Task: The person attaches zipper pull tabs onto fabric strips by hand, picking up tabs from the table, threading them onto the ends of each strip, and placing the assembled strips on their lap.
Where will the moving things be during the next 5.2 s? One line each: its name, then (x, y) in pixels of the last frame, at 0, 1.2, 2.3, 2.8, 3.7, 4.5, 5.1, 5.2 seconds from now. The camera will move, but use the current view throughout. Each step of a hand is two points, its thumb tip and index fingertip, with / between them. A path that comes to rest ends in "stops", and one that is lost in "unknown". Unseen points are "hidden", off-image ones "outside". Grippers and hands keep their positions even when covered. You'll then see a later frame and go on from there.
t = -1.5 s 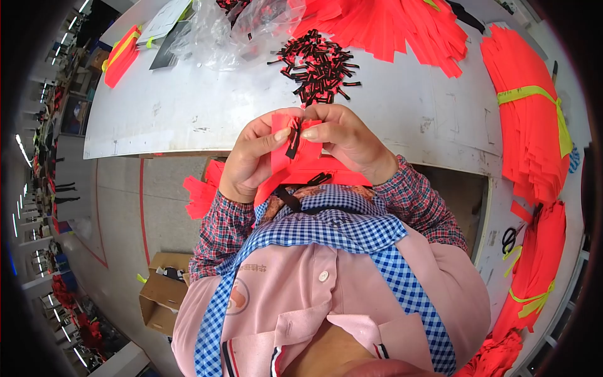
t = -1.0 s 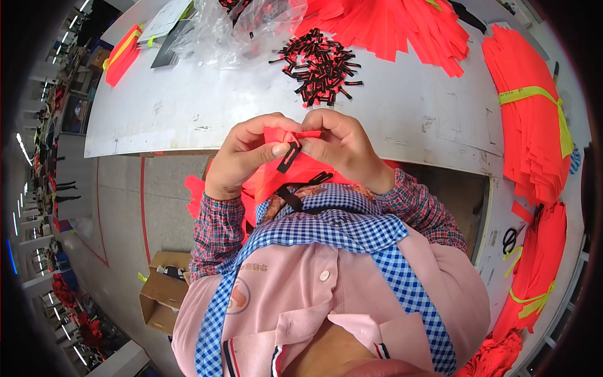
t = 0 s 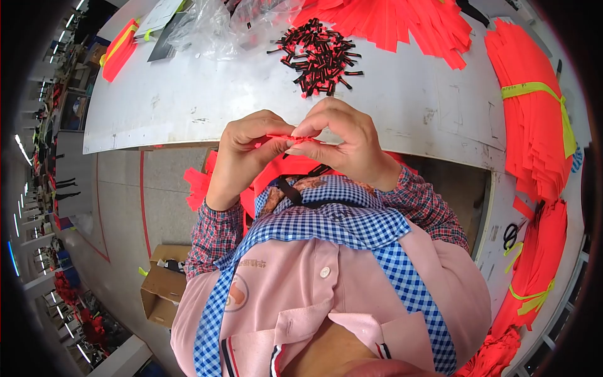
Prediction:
red fabric zipper strip: (281, 146) (283, 135) (350, 106) (163, 160) (284, 149) (292, 149) (287, 132) (279, 134)
black and red zipper pull tab: (285, 154) (298, 144) (332, 136) (185, 163) hidden hidden hidden hidden
left hand: (292, 145)/(296, 134) (296, 135)/(300, 132) (248, 177)/(249, 171) (67, 209)/(64, 202) (284, 125)/(287, 114) (293, 132)/(294, 121) (278, 123)/(281, 113) (271, 123)/(274, 112)
right hand: (295, 150)/(299, 136) (303, 124)/(308, 119) (491, 65)/(474, 57) (298, 110)/(300, 111) (295, 124)/(298, 123) (303, 127)/(308, 135) (329, 90)/(324, 83) (344, 86)/(337, 78)

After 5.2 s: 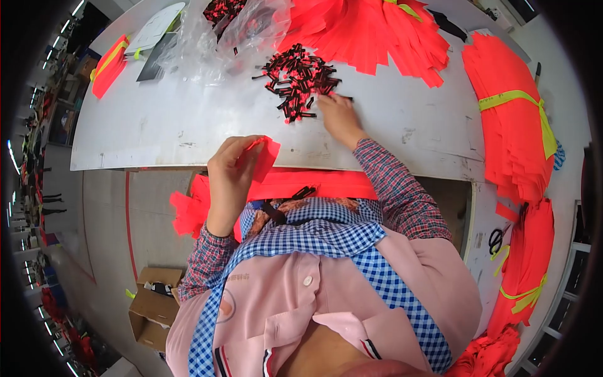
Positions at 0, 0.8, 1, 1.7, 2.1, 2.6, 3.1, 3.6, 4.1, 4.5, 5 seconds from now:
red fabric zipper strip: (265, 160) (275, 155) (281, 155) (286, 147) (283, 154) (281, 154) (281, 156) (283, 159) (280, 161) (272, 161) (263, 163)
black and red zipper pull tab: hidden hidden hidden (325, 120) (313, 141) (313, 136) (311, 138) (312, 142) (313, 148) (294, 153) (276, 140)
left hand: (257, 150)/(260, 139) (267, 149)/(271, 139) (269, 151)/(273, 140) (279, 141)/(281, 129) (280, 145)/(283, 130) (280, 144)/(282, 128) (279, 145)/(284, 129) (283, 147)/(287, 134) (282, 148)/(284, 136) (273, 144)/(275, 130) (261, 137)/(261, 111)
right hand: (325, 111)/(318, 103) (303, 116)/(309, 114) (301, 115)/(308, 115) (304, 123)/(302, 111) (290, 140)/(288, 121) (289, 135)/(288, 116) (286, 139)/(288, 121) (292, 139)/(289, 121) (295, 138)/(291, 122) (289, 139)/(282, 124) (280, 133)/(274, 126)

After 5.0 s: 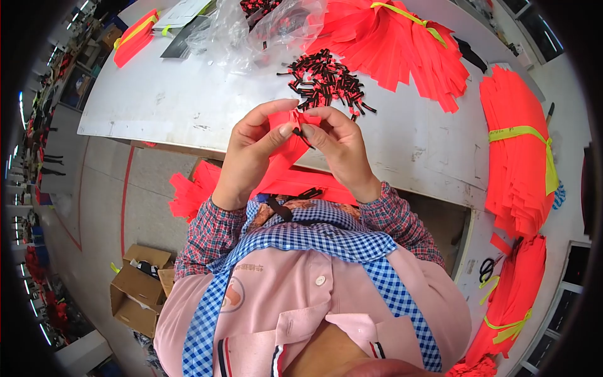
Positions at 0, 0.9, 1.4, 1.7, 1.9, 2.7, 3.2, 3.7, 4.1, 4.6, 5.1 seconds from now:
red fabric zipper strip: (285, 154) (291, 163) (283, 164) (285, 168) (284, 170) (289, 159) (289, 157) (294, 154) (312, 151) (342, 155) (346, 172)
black and red zipper pull tab: (301, 134) (299, 155) (291, 157) (299, 149) (297, 152) (296, 166) (296, 174) (298, 161) (307, 164) (273, 190) hidden
left hand: (289, 128)/(292, 103) (294, 144)/(302, 128) (286, 146)/(294, 129) (292, 146)/(299, 126) (287, 151)/(293, 135) (290, 161)/(300, 150) (291, 159)/(298, 151) (297, 150)/(300, 143) (316, 147)/(310, 146) (275, 182)/(278, 178) (313, 167)/(318, 149)
right hand: (307, 128)/(302, 120) (306, 141)/(305, 142) (302, 143)/(299, 143) (302, 143)/(301, 136) (300, 149)/(302, 137) (298, 163)/(302, 149) (298, 162)/(304, 153) (303, 146)/(303, 141) (316, 143)/(317, 146) (454, 126)/(441, 124) (414, 178)/(418, 174)

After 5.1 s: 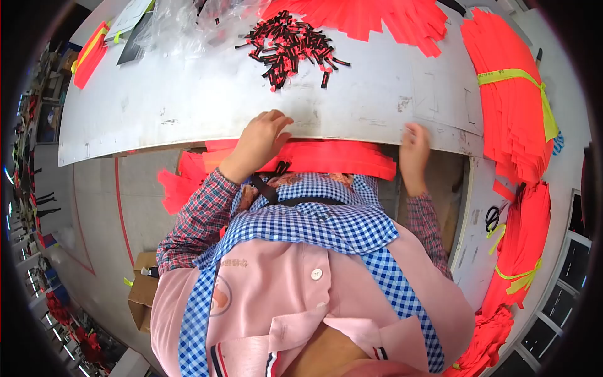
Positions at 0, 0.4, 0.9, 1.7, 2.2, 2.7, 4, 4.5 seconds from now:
red fabric zipper strip: hidden hidden hidden (373, 20) (369, 35) (37, 111) (243, 153) (262, 147)
left hand: (289, 137)/(291, 116) (287, 95)/(285, 72) (349, 90)/(360, 92) (411, 193)/(430, 192) (350, 68)/(368, 54) unknown
right hand: (404, 131)/(407, 126) (320, 68)/(318, 57) (349, 34)/(365, 32) (355, 33)/(366, 34) (365, 71)/(374, 63) (362, 64)/(372, 41) (257, 104)/(254, 94) (264, 110)/(261, 114)

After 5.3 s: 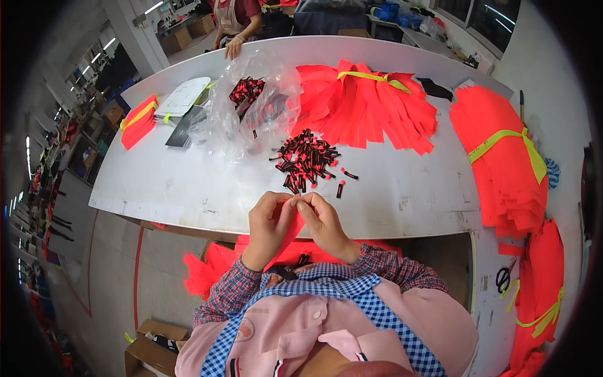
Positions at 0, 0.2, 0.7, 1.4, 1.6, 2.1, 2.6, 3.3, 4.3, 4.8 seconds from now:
red fabric zipper strip: (291, 226) (287, 233) (299, 230) (272, 225) (280, 220) (305, 214) (301, 223) (289, 226) stops
black and red zipper pull tab: (340, 189) (340, 189) (340, 189) (340, 190) (341, 189) (326, 211) (314, 215) (296, 222) (308, 227) (306, 235)
left hand: (292, 203)/(291, 199) (294, 208)/(296, 202) (299, 212)/(301, 204) (265, 205)/(268, 195) (271, 208)/(273, 199) (296, 207)/(298, 197) (298, 213)/(301, 200) (292, 209)/(297, 190) (296, 223)/(298, 206) (295, 229)/(300, 219)
right hand: (300, 205)/(295, 207) (301, 209)/(297, 209) (306, 209)/(302, 214) (339, 184)/(346, 184) (338, 182)/(346, 181) (324, 197)/(324, 188) (310, 209)/(305, 196) (308, 208)/(304, 208) (301, 217)/(299, 208) (299, 228)/(298, 219)

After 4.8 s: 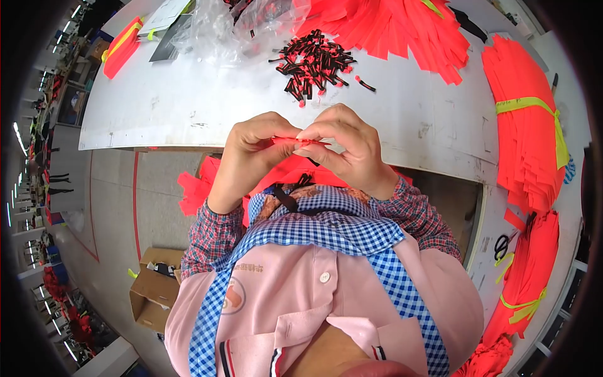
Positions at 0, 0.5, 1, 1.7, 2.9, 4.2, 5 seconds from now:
red fabric zipper strip: (287, 144) (284, 153) (294, 154) (321, 126) (222, 133) (303, 157) (308, 156)
black and red zipper pull tab: (313, 161) (310, 169) (316, 166) (316, 166) (321, 126) (315, 157) hidden
left hand: (297, 149)/(304, 136) (298, 150)/(300, 143) (299, 144)/(302, 141) (311, 152)/(316, 143) (81, 172)/(82, 159) (301, 136)/(302, 127) (309, 134)/(308, 125)
right hand: (302, 149)/(302, 136) (299, 153)/(305, 141) (301, 147)/(304, 142) (386, 73)/(382, 79) (384, 91)/(377, 97) (308, 130)/(305, 138) (316, 133)/(317, 137)

